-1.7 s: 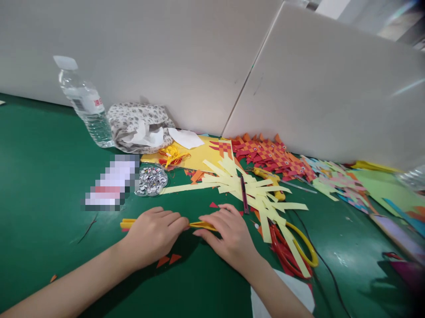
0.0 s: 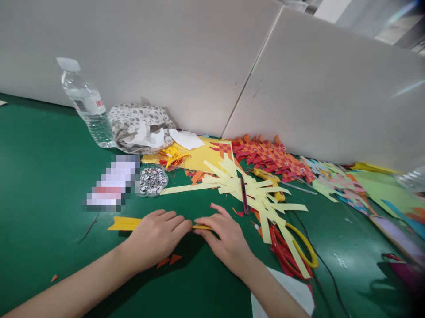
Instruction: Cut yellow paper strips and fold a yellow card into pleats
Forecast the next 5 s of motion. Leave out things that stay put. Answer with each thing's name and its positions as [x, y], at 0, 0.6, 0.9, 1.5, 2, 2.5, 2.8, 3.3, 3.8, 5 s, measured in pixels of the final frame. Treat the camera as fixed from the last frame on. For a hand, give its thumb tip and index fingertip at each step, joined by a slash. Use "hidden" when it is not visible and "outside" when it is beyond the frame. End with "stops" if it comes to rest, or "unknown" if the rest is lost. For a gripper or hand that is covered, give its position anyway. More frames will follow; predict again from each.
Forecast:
yellow pleated card: [163, 226] [196, 209] [198, 213] [208, 220] [206, 227] [206, 216] [201, 211] [200, 216] stops
left hand: [185, 226]/[186, 229] [172, 208]/[170, 209] [178, 213]/[177, 211] [178, 217]/[183, 217] [180, 224]/[186, 225] [168, 213]/[182, 211] [175, 212]/[183, 205] [176, 213]/[182, 214] [175, 213]/[183, 213] [180, 214]/[178, 217]
right hand: [200, 228]/[195, 227] [221, 210]/[216, 205] [221, 211]/[215, 215] [211, 218]/[209, 220] [209, 225]/[204, 224] [218, 217]/[205, 209] [214, 217]/[203, 211] [212, 220]/[200, 213] [210, 219]/[200, 215] [209, 221]/[212, 229]

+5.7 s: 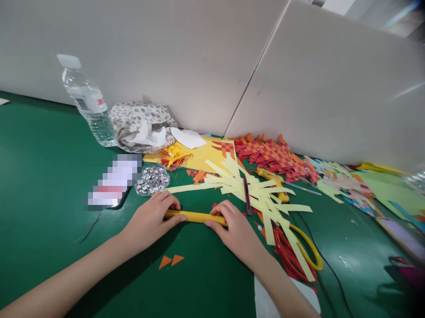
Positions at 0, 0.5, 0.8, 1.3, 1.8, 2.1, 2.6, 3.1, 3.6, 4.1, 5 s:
yellow pleated card: [198, 217] [197, 219] [197, 221] [199, 219] [201, 214] [213, 219] [209, 222] [211, 225] [211, 226] [221, 220] [209, 224]
left hand: [184, 215]/[177, 212] [185, 220]/[183, 213] [185, 222]/[185, 223] [183, 223]/[186, 220] [184, 214]/[189, 215] [193, 219]/[196, 224] [194, 225]/[197, 233] [168, 207]/[171, 207] [181, 202]/[179, 199] [182, 200]/[194, 205] [195, 242]/[201, 220]
right hand: [209, 219]/[213, 218] [209, 220]/[211, 219] [208, 225]/[210, 219] [215, 218]/[211, 220] [210, 221]/[211, 205] [214, 233]/[203, 231] [208, 227]/[205, 230] [208, 225]/[204, 230] [208, 225]/[204, 232] [220, 227]/[211, 227] [209, 224]/[209, 229]

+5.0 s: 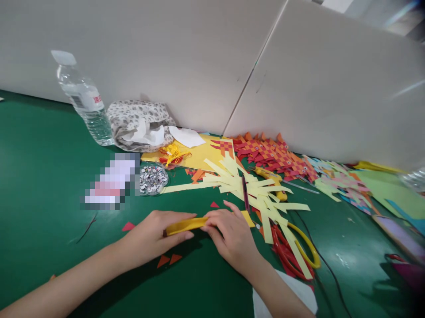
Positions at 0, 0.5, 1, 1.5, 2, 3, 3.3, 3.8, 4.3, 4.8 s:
yellow pleated card: [207, 223] [208, 225] [212, 223] [214, 224] [217, 230] [193, 226] [192, 219] [173, 223] [169, 221] [169, 226]
left hand: [192, 241]/[199, 219] [189, 227]/[198, 223] [190, 222]/[194, 215] [188, 225]/[192, 223] [185, 235]/[191, 234] [180, 228]/[189, 226] [176, 219]/[183, 221] [171, 225]/[178, 231] [180, 221]/[180, 226] [177, 229]/[184, 234]
right hand: [207, 223]/[207, 228] [205, 222]/[202, 222] [207, 220]/[206, 224] [208, 221]/[205, 226] [206, 230]/[197, 232] [201, 227]/[198, 226] [210, 221]/[208, 218] [208, 222]/[205, 216] [204, 221]/[200, 222] [199, 226]/[199, 233]

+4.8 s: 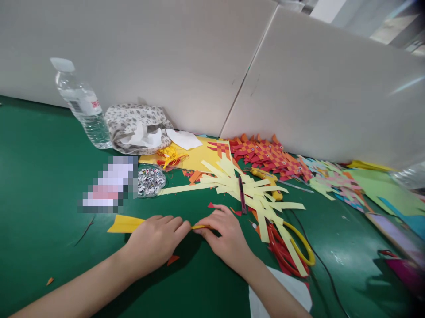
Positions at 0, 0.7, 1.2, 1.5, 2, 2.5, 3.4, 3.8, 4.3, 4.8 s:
yellow pleated card: [166, 226] [164, 223] [179, 216] [192, 215] [199, 222] [203, 225] [197, 216] [196, 216] [197, 215] [197, 210]
left hand: [174, 230]/[180, 234] [178, 225]/[182, 228] [170, 216]/[179, 218] [180, 219]/[184, 214] [181, 223]/[185, 220] [185, 226]/[185, 222] [168, 214]/[179, 212] [175, 216]/[184, 214] [176, 214]/[182, 213] [182, 212]/[177, 212]
right hand: [195, 226]/[195, 232] [202, 222]/[204, 225] [211, 214]/[210, 213] [214, 213]/[208, 215] [211, 217]/[203, 220] [207, 221]/[203, 223] [217, 214]/[209, 208] [211, 216]/[203, 212] [213, 212]/[209, 208] [224, 205]/[223, 197]

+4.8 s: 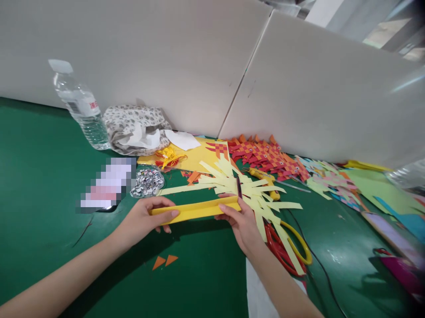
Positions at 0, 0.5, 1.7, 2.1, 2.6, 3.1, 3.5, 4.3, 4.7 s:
yellow pleated card: [195, 210] [200, 212] [202, 212] [202, 210] [198, 213] [195, 219] [194, 218] [196, 221] [201, 223]
left hand: [180, 212]/[175, 212] [184, 221]/[184, 215] [186, 224]/[189, 219] [182, 223]/[187, 214] [180, 217]/[180, 221] [182, 219]/[183, 220] [181, 220]/[182, 222] [185, 227]/[185, 212] [183, 227]/[187, 224]
right hand: [221, 204]/[221, 197] [216, 208]/[226, 192] [222, 199]/[222, 203] [223, 200]/[224, 200] [210, 217]/[215, 201] [210, 219]/[207, 209] [208, 217]/[207, 209] [197, 226]/[195, 217] [205, 220]/[200, 223]

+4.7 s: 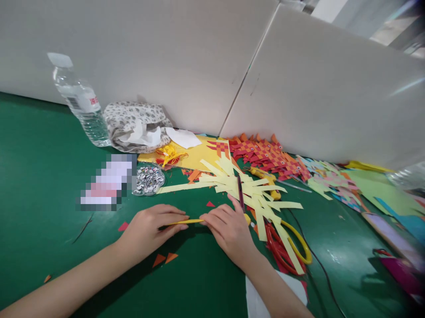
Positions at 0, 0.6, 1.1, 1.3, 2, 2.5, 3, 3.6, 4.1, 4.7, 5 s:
yellow pleated card: [202, 221] [209, 227] [206, 230] [196, 217] [192, 218] [192, 218] [198, 212] [202, 216] [204, 215] [198, 221] [197, 217]
left hand: [184, 225]/[188, 222] [186, 228]/[193, 228] [183, 232]/[190, 230] [176, 222]/[184, 218] [174, 218]/[183, 218] [174, 218]/[179, 218] [178, 216]/[174, 220] [189, 228]/[176, 230] [188, 217]/[182, 238] [193, 233]/[190, 226] [189, 224]/[192, 206]
right hand: [206, 218]/[202, 222] [206, 223]/[200, 229] [197, 228]/[196, 234] [203, 217]/[199, 211] [204, 220]/[216, 197] [212, 216]/[220, 201] [232, 200]/[238, 187] [222, 206]/[225, 187] [219, 211]/[226, 189] [211, 212]/[216, 194] [210, 211]/[213, 195]

